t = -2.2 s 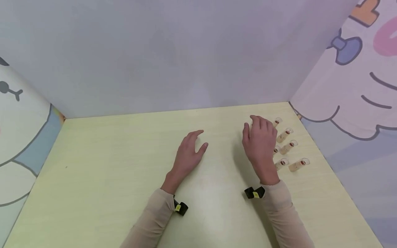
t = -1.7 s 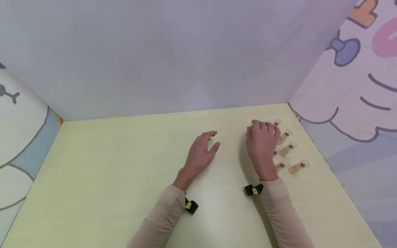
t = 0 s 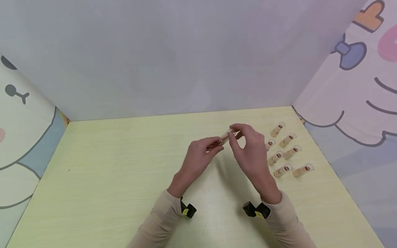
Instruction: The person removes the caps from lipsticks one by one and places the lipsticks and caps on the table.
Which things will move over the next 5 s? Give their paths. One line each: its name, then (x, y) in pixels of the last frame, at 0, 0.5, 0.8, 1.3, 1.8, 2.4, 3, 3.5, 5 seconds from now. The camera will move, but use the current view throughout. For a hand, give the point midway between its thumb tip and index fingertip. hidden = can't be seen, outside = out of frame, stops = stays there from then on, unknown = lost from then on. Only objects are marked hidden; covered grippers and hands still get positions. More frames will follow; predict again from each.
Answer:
red lipstick in a gold tube: (224, 138) (208, 145) (201, 152) (198, 158) (196, 158) (191, 154) (189, 149) (192, 149) (194, 152)
clear lipstick cap: (233, 132) (218, 140) (211, 148) (210, 157) (209, 157) (214, 153) (221, 146) (220, 147) (217, 151)
left hand: (224, 145) (206, 151) (200, 158) (199, 164) (197, 163) (192, 161) (188, 155) (191, 157) (193, 158)
right hand: (231, 131) (215, 141) (207, 152) (204, 160) (204, 161) (208, 156) (219, 148) (211, 150) (213, 153)

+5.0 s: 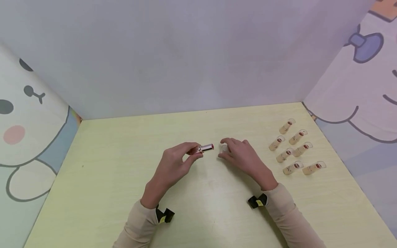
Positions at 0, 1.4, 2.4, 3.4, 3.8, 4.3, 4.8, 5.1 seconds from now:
left hand: (201, 155) (206, 155) (204, 158) (203, 160) (197, 151) (216, 154) (240, 167) (243, 173)
right hand: (220, 151) (209, 151) (204, 154) (203, 153) (210, 148) (228, 143) (258, 137) (270, 137)

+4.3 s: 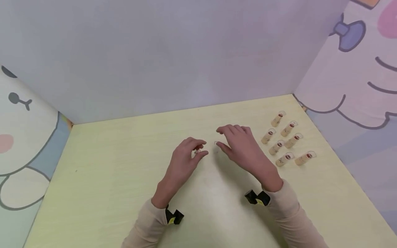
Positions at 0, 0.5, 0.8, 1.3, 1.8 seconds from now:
red lipstick in a gold tube: (267, 138) hidden hidden hidden (259, 143)
left hand: (207, 151) (232, 163) (235, 168) (240, 171) (242, 166)
right hand: (219, 139) (249, 131) (261, 131) (266, 134) (260, 136)

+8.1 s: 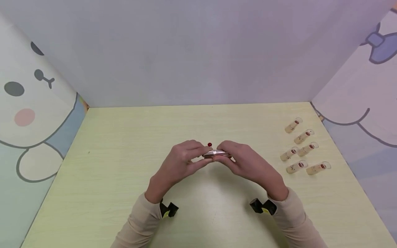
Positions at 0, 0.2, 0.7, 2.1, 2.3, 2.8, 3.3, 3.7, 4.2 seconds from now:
red lipstick in a gold tube: (210, 154) (211, 157) (208, 154) (193, 140) (191, 138) (187, 137) stops
clear lipstick cap: (223, 154) (225, 156) (224, 151) (211, 147) (207, 147) hidden hidden hidden (189, 151)
left hand: (214, 159) (216, 163) (211, 159) (194, 143) (193, 142) (188, 140) stops
right hand: (216, 162) (217, 164) (218, 160) (207, 151) (203, 149) (193, 150) (194, 153) (191, 150) (191, 134)

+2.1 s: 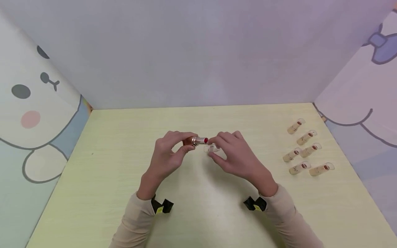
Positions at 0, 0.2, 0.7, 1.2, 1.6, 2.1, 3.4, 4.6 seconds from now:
red lipstick in a gold tube: (196, 141) (194, 139) (189, 137) (189, 137) (186, 135) (188, 137) (178, 149) (179, 154)
clear lipstick cap: (213, 147) (209, 148) hidden hidden hidden (192, 152) hidden hidden
left hand: (197, 144) (195, 143) (191, 141) (190, 141) (188, 139) (190, 140) (179, 155) (171, 142)
right hand: (209, 152) (206, 150) (195, 151) (196, 154) (194, 151) (194, 135) (177, 151) (185, 145)

